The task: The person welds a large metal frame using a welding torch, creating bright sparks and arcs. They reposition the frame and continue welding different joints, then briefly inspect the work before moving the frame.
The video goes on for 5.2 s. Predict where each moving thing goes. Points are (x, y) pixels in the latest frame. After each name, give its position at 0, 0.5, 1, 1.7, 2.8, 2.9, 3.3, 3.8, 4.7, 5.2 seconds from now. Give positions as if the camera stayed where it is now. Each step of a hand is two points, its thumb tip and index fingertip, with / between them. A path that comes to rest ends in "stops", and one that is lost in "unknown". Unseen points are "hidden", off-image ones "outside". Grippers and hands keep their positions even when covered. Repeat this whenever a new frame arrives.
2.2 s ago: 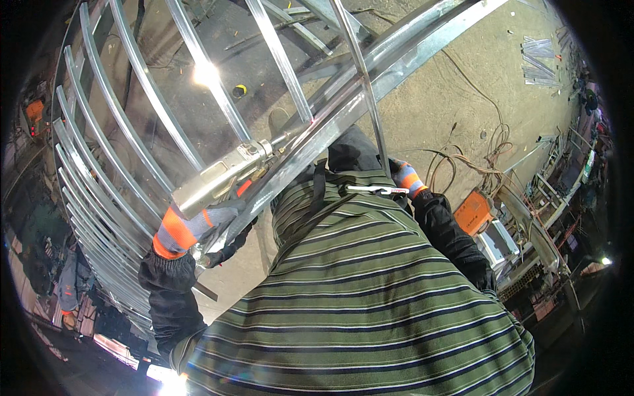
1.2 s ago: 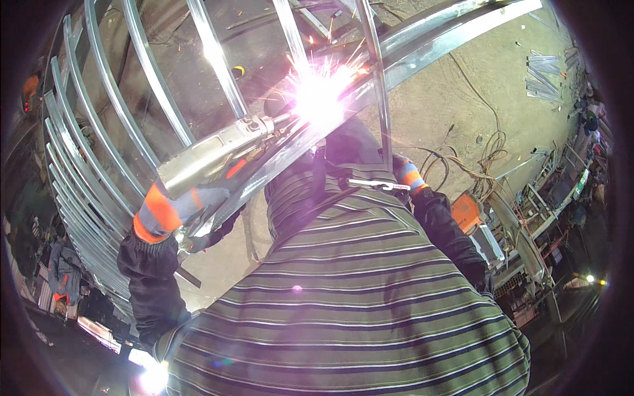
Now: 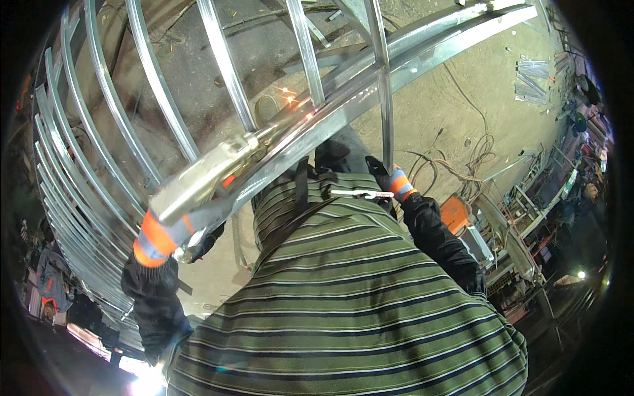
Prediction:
silver laser welding gun: (203, 176) (176, 273) (220, 271) outside (267, 324) (264, 319) (261, 302) (263, 294) (271, 287) (274, 286)
left hand: (222, 213)/(220, 172) (207, 262)/(178, 253) (242, 268)/(219, 262) (262, 382)/(256, 377) (272, 317)/(271, 314) (267, 309)/(269, 308) (261, 292)/(263, 293) (259, 286)/(263, 284) (267, 283)/(275, 282) (232, 276)/(239, 271)
right hand: (373, 172)/(370, 165) (367, 156)/(361, 148) (364, 157)/(361, 158) (275, 170)/(267, 158) (226, 316)/(225, 319) (237, 318)/(237, 322) (254, 296)/(258, 301) (258, 284)/(261, 285) (265, 279)/(265, 279) (253, 275)/(258, 277)

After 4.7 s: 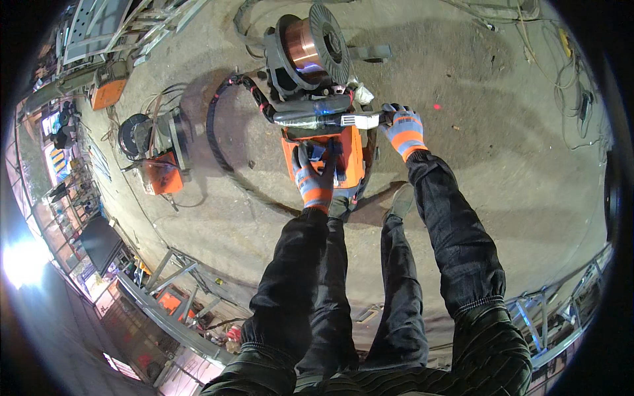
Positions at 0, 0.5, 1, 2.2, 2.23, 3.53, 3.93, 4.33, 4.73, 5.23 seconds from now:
silver laser welding gun: (352, 121) (339, 117) (339, 117) hidden hidden hidden hidden hidden hidden hidden
red-handled MIG welding torch: hidden (180, 154) (180, 154) (150, 147) (140, 147) (81, 269) (108, 297) (136, 310) stops
left hand: (330, 157)/(302, 146) (298, 283)/(282, 272) (253, 262)/(248, 256) (233, 287)/(243, 282) (231, 284)/(241, 279) (132, 299)/(134, 299) (129, 308)/(128, 306) (136, 309)/(135, 307) stops
right hand: (378, 122)/(388, 112) (413, 140)/(420, 114) (376, 228)/(379, 203) (142, 137)/(142, 131) (132, 140)/(131, 133) (86, 273)/(87, 270) (111, 296)/(110, 294) (133, 309)/(134, 304) stops

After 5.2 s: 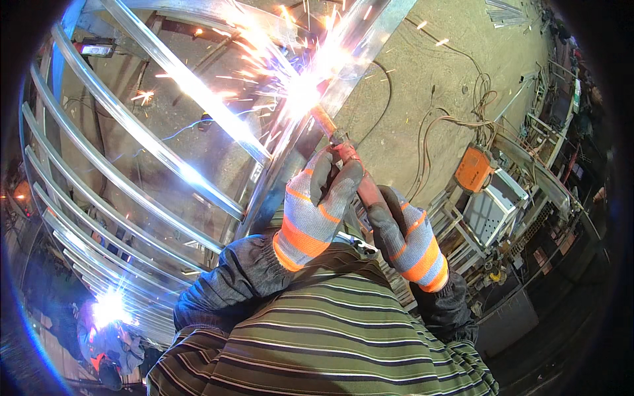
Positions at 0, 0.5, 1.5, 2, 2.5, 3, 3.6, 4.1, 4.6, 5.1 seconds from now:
red-handled MIG welding torch: (350, 158) (352, 159) (353, 162) (367, 138) (314, 240) (257, 307) (247, 302) (244, 303) stops
left hand: (355, 169)/(352, 163) (357, 172)/(356, 165) (359, 175)/(354, 171) (367, 136)/(365, 123) (312, 269)/(306, 249) (262, 316)/(254, 316) (250, 311)/(242, 310) (248, 311)/(240, 311) stops
right hand: (371, 211)/(367, 204) (372, 212)/(369, 206) (367, 218)/(364, 201) (367, 180)/(369, 165) (337, 242)/(334, 217) (281, 313)/(266, 304) (269, 309)/(257, 295) (264, 311)/(254, 300) (262, 313)/(252, 304) (264, 318)/(256, 303)

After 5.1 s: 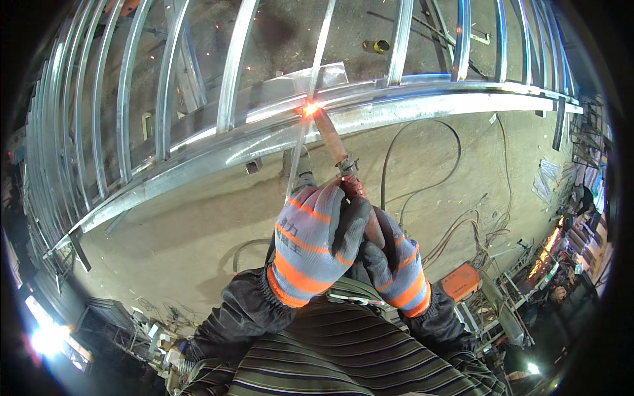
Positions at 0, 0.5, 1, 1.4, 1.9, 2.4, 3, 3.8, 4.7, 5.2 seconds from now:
red-handled MIG welding torch: (353, 187) (354, 178) (354, 161) (337, 195) (267, 194) (255, 167) (256, 161) (262, 158) (273, 161) (306, 163)
left hand: (350, 206)/(348, 195) (352, 196)/(347, 175) (355, 178)/(355, 168) (333, 209)/(331, 194) (254, 214)/(262, 187) (242, 182)/(254, 169) (246, 176)/(255, 166) (247, 178)/(264, 156) (265, 182)/(266, 172) (288, 194)/(286, 166)
right hand: (362, 249)/(369, 206) (365, 245)/(365, 216) (372, 235)/(370, 218) (329, 258)/(356, 215) (234, 236)/(273, 212) (214, 206)/(247, 186) (207, 198)/(244, 182) (205, 199)/(253, 182) (226, 210)/(264, 192) (267, 224)/(281, 213)

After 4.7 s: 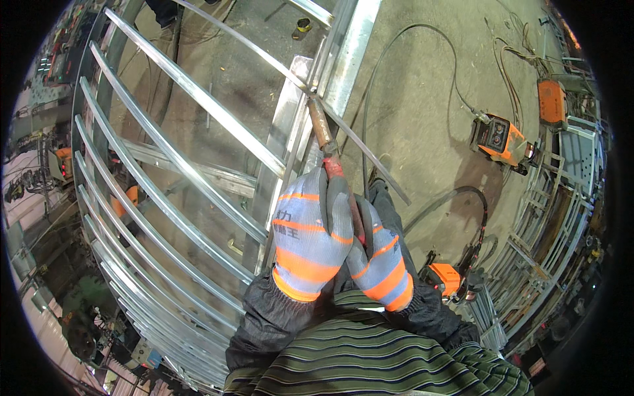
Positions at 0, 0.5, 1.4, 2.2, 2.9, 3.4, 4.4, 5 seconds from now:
red-handled MIG welding torch: (334, 168) (353, 142) (400, 116) (310, 355) (281, 366) (280, 366) (274, 370) (278, 373)
left hand: (343, 186)/(337, 180) (365, 175)/(344, 160) (384, 280)/(372, 273) (305, 371)/(290, 370) (286, 374)/(276, 372) (282, 373)/(279, 372) (277, 376)/(274, 372) (282, 380)/(275, 375)
right hand: (342, 237)/(354, 195) (376, 211)/(380, 195) (412, 125)/(415, 141) (332, 362)/(311, 356) (300, 375)/(290, 364) (298, 376)/(289, 365) (293, 381)/(286, 370) (295, 387)/(293, 374)

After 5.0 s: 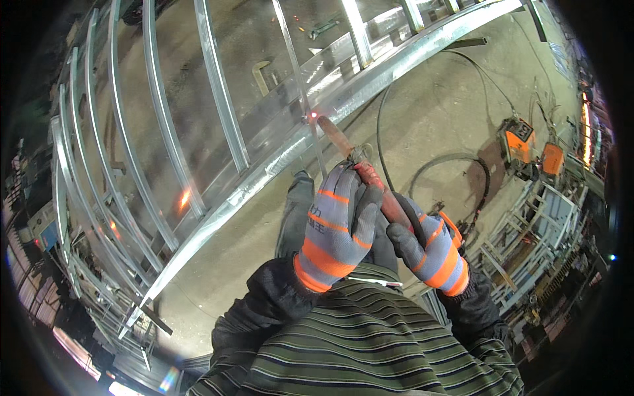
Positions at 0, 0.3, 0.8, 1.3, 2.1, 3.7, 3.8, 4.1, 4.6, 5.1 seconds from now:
red-handled MIG welding torch: (369, 174) (368, 172) (367, 165) (363, 153) (358, 171) (426, 156) (419, 170) (230, 301) (181, 323) (160, 329)
left hand: (374, 196)/(365, 174) (373, 193)/(366, 177) (372, 185)/(365, 169) (367, 173)/(364, 163) (360, 190)/(351, 179) (224, 320)/(214, 301) (223, 321)/(213, 304) (189, 329)/(178, 320) (176, 324)/(163, 317) (154, 334)/(143, 316)
right hand: (393, 231)/(389, 196) (390, 235)/(389, 206) (387, 226)/(385, 212) (384, 220)/(384, 202) (359, 235)/(360, 224) (416, 165)/(414, 166) (407, 184)/(404, 182) (248, 320)/(238, 306) (200, 332)/(190, 317) (182, 339)/(171, 322)

